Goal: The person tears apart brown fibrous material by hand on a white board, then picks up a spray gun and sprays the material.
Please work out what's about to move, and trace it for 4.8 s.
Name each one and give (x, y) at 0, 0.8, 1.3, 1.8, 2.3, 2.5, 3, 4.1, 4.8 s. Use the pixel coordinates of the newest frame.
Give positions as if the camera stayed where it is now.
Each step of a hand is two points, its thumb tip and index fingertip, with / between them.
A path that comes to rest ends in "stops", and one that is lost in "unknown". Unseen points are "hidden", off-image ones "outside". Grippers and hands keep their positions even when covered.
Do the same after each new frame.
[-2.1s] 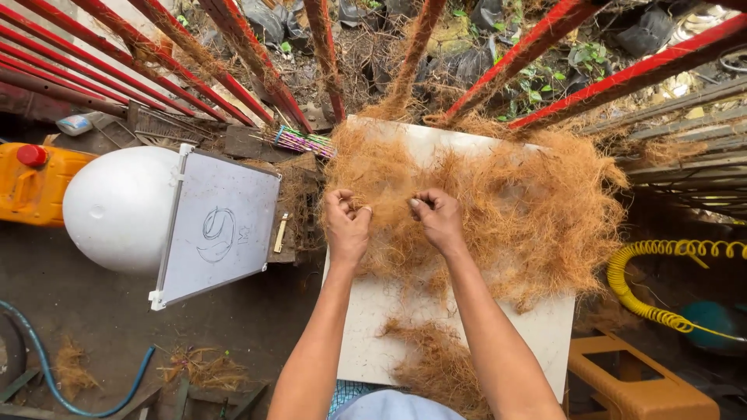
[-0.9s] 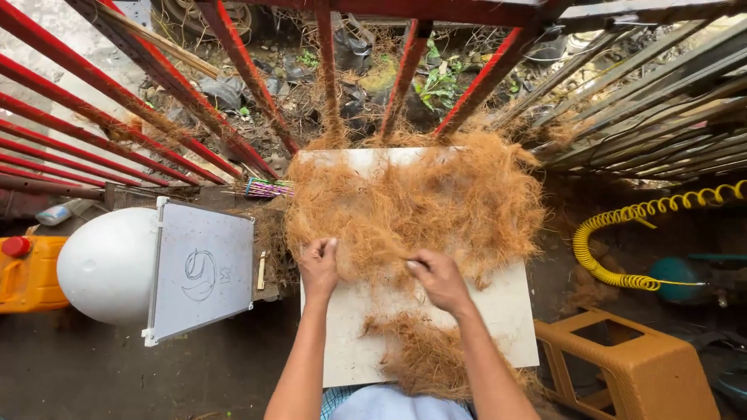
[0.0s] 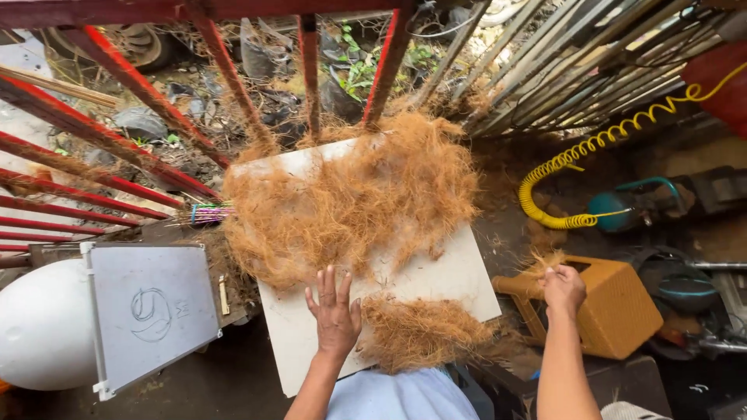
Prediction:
small dense clump of brown coconut fiber: (423, 333) (399, 309) (409, 304) (402, 303) stops
left hand: (353, 300)/(347, 273) (384, 329)/(382, 299) (413, 289)/(396, 265) (417, 276)/(415, 251) (434, 250)/(420, 219) (438, 233)/(436, 227) (379, 183)/(370, 193) (358, 218)/(356, 216) (347, 228)/(348, 225)
right hand: (548, 269)/(550, 266) (442, 287)/(434, 287) (416, 221)/(421, 219) (420, 226)/(423, 218) (434, 222)/(434, 223) (474, 221)/(468, 218) (533, 217)/(537, 223) (411, 159)/(405, 154) (406, 182)/(404, 183)

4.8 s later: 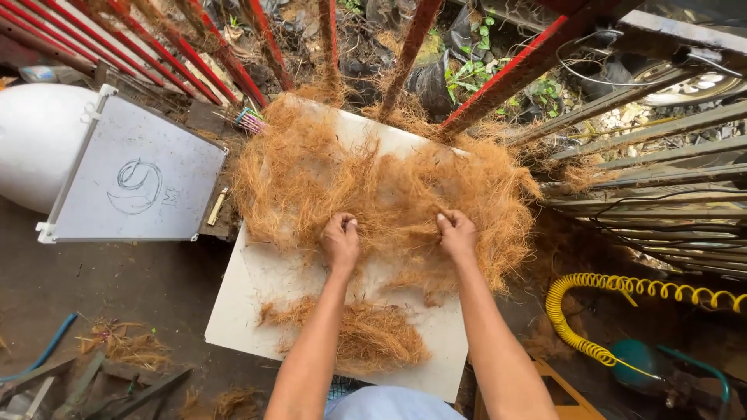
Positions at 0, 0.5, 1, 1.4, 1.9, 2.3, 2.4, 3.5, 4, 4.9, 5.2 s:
small dense clump of brown coconut fiber: (356, 335) (356, 335) (356, 335) (356, 335) (356, 335) (356, 335) (356, 335) (334, 336) (303, 317) (314, 321) (314, 321)
left hand: (353, 220)/(356, 217) (383, 228)/(381, 224) (341, 217)/(342, 213) (361, 228)/(344, 202) (448, 273)/(453, 253) (435, 250)/(436, 248) (431, 248)/(433, 246) (353, 337)/(364, 327) (327, 325)/(342, 316) (468, 332)/(465, 331) (447, 309)/(447, 308)
right hand: (440, 213)/(439, 212) (383, 224)/(390, 217) (432, 207)/(435, 204) (442, 215)/(450, 205) (467, 266)/(466, 262) (504, 269)/(502, 268) (509, 268)/(507, 268) (395, 350)/(402, 337) (498, 387)/(487, 385) (506, 304)/(498, 314) (541, 274)/(534, 292)

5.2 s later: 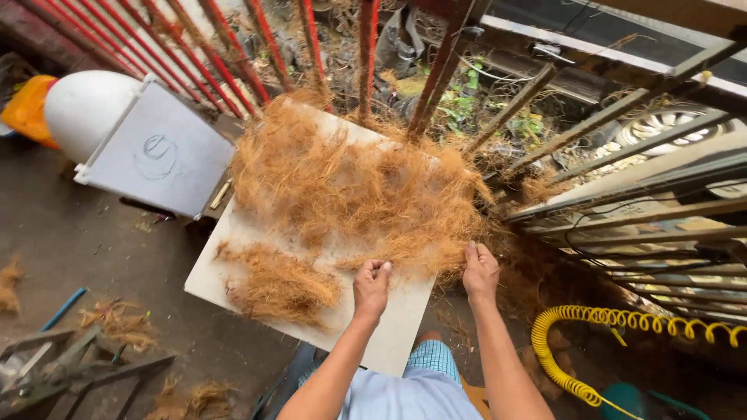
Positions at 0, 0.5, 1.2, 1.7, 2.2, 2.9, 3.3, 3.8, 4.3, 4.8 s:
small dense clump of brown coconut fiber: (278, 286) (278, 286) (278, 286) (278, 286) (278, 278) (283, 286) (267, 291) (291, 271) (274, 281) (290, 279)
left hand: (386, 263)/(387, 264) (381, 248)/(380, 248) (417, 204)/(419, 204) (412, 196)/(397, 199) (321, 288)/(299, 289) (297, 295)/(279, 319) (265, 300)/(245, 306) (336, 271)/(326, 248) (288, 229)/(293, 235) (416, 212)/(409, 200)
right hand: (472, 242)/(465, 258) (501, 183)/(495, 195) (457, 183)/(453, 187) (471, 172)/(469, 173) (356, 261)/(353, 256) (319, 317)/(324, 303) (387, 309)/(399, 311) (420, 249)/(419, 257) (508, 225)/(503, 233) (451, 226)/(442, 227)

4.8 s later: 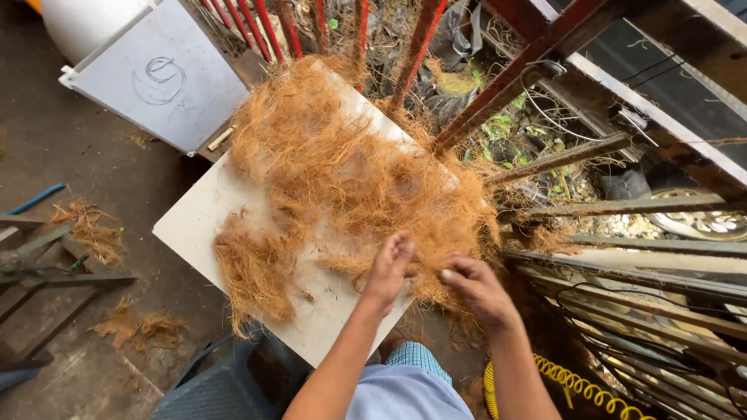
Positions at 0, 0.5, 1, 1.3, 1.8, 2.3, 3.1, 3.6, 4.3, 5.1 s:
left hand: (411, 248)/(409, 230) (413, 253)/(408, 230) (417, 242)/(423, 237) (388, 258)/(390, 252) (418, 250)/(415, 247) (373, 233)/(364, 230) (360, 243)/(351, 229) (320, 248)/(320, 242) (251, 300)/(251, 284) (317, 328)/(304, 315)
right hand: (444, 275)/(433, 273) (437, 257)/(434, 257) (431, 240)/(431, 236) (460, 223)/(457, 223) (426, 230)/(420, 225) (429, 230)/(431, 229) (472, 217)/(474, 222) (473, 231)/(485, 224) (399, 253)/(391, 242) (336, 347)/(338, 345)

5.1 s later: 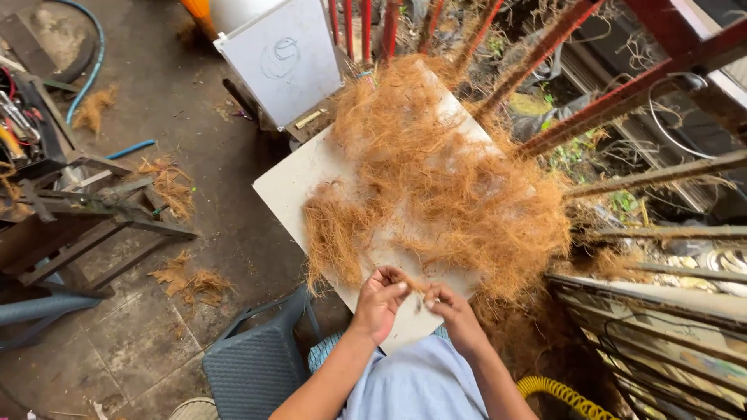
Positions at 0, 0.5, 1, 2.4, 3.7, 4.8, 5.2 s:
small dense clump of brown coconut fiber: (336, 236) (336, 236) (336, 236) (332, 233) (349, 245) (327, 251) (345, 258)
left hand: (407, 287)/(397, 274) (390, 244)/(380, 239) (426, 252)/(422, 244) (388, 214)/(381, 206) (343, 243)/(321, 219) (348, 222)/(347, 223) (332, 200)/(328, 209)
right hand: (424, 306)/(427, 305) (434, 302)/(427, 309) (497, 371)/(489, 375) (394, 204)/(404, 188) (391, 243)/(415, 222) (517, 227)/(505, 232) (550, 205)/(562, 204)

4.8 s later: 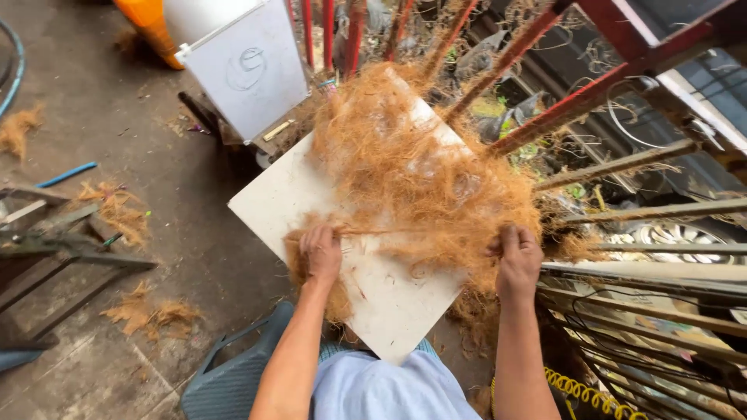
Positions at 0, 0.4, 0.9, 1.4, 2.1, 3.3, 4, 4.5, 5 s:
small dense clump of brown coconut fiber: (317, 266) (339, 271) (349, 272) (339, 289) (346, 293) (330, 258) (337, 223) stops
left hand: (338, 234)/(337, 235) (321, 213)/(317, 223) (335, 215)/(338, 214) (371, 232)/(372, 237) (376, 256)/(377, 262) (333, 211)/(319, 195) (375, 201)/(374, 204) (391, 201)/(388, 196) (360, 178)/(363, 167)
right hand: (512, 223)/(501, 229) (532, 198)/(541, 197) (374, 252)/(382, 234) (385, 220)/(390, 204) (574, 278)/(572, 273) (542, 271)/(537, 263) (442, 221)/(429, 229) (447, 216)/(437, 219) (453, 229)/(451, 234)

